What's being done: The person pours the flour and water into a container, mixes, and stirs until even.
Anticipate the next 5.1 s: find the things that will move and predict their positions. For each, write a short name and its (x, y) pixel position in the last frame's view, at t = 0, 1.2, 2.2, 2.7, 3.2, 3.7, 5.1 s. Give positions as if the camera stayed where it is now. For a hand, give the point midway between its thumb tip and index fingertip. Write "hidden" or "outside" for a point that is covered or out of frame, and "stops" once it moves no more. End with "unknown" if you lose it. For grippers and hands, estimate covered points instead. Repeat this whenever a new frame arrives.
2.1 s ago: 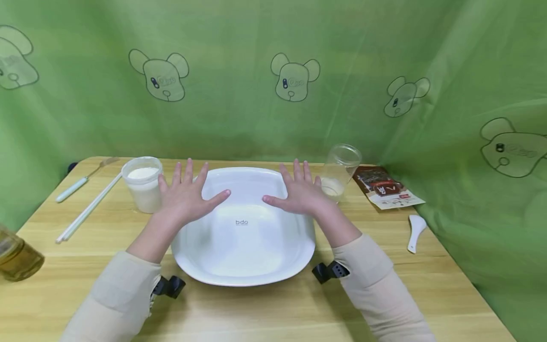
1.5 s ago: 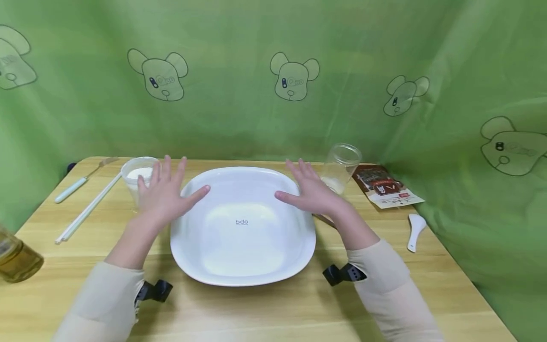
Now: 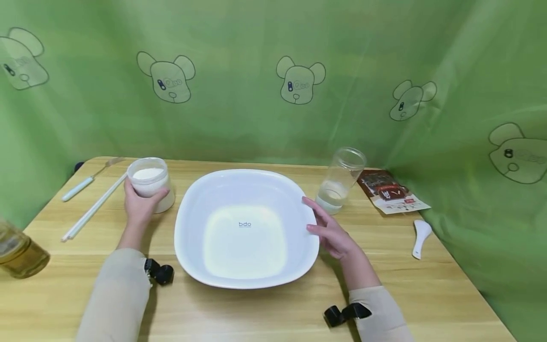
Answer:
clear jar of white flour: (151, 184) (149, 172) (180, 169) (194, 169) (201, 173) (205, 174) (211, 179)
left hand: (166, 180) (163, 167) (194, 170) (206, 171) (210, 174) (214, 174) (222, 177)

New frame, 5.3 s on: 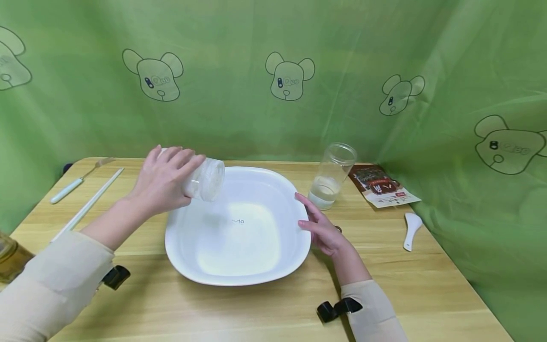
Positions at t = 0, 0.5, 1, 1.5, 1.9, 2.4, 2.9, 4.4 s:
clear jar of white flour: (200, 177) (202, 178) (200, 177) (196, 164) (175, 155) (148, 160) (140, 173) (148, 184)
left hand: (212, 176) (213, 176) (211, 175) (206, 167) (190, 157) (164, 155) (156, 167) (161, 180)

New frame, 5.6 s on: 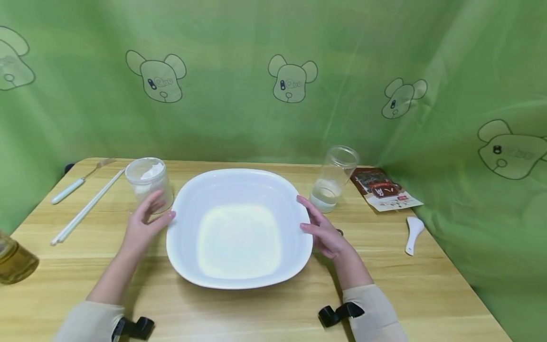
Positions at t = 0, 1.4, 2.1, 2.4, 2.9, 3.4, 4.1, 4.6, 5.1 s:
tall transparent water jar: (334, 179) (334, 179) (334, 177) (334, 178) (338, 173) (333, 173) (314, 186) (307, 191) (302, 194)
left hand: (183, 199) (193, 213) stops
right hand: (313, 209) (359, 178) (346, 180) (345, 181) (347, 175) (343, 177) (332, 191) (331, 196) (328, 197)

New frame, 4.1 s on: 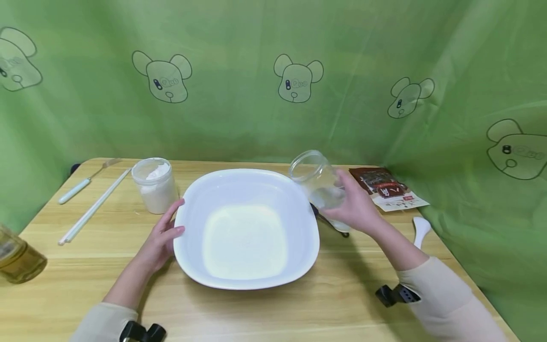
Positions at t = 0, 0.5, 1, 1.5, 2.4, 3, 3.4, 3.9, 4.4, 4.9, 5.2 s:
tall transparent water jar: (320, 186) (314, 192) (310, 195) (309, 196) (305, 196) (302, 196) stops
right hand: (338, 191) (338, 196) (335, 198) (333, 198) (329, 198) (323, 197) stops

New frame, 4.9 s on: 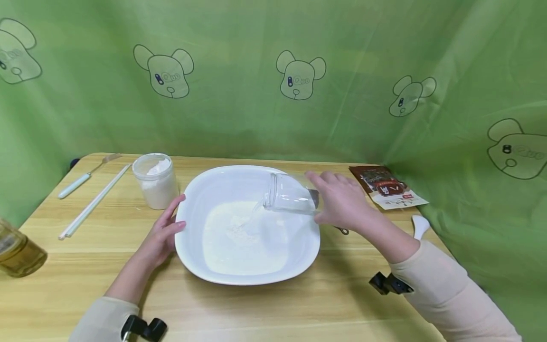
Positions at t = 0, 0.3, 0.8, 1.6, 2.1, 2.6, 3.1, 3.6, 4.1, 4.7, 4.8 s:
tall transparent water jar: (301, 194) (301, 195) (302, 194) (304, 194) (304, 193) (306, 193) (307, 193) (307, 189) (320, 179) (349, 173) (352, 175)
right hand: (323, 195) (324, 195) (324, 195) (323, 197) (324, 197) (328, 196) (330, 195) (332, 190) (340, 183) (358, 176) (358, 177)

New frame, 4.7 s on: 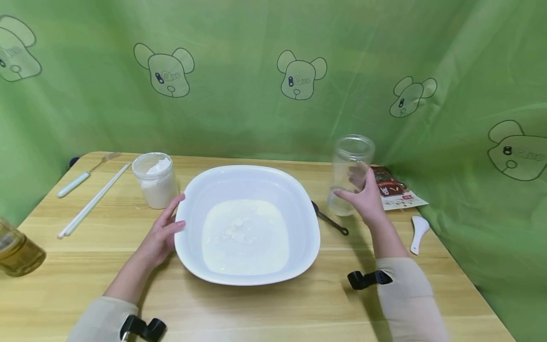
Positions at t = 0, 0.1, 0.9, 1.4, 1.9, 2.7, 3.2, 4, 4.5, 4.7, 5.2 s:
dark brown long-handled spoon: (327, 219) (327, 219) (327, 219) (327, 219) (327, 219) (327, 219) (326, 219) (329, 214) (331, 202) (333, 194) (308, 189)
right hand: (358, 177) (358, 177) (357, 180) (357, 181) (369, 193) (350, 220) (349, 226) (351, 221) (361, 213) (365, 206) (344, 196)

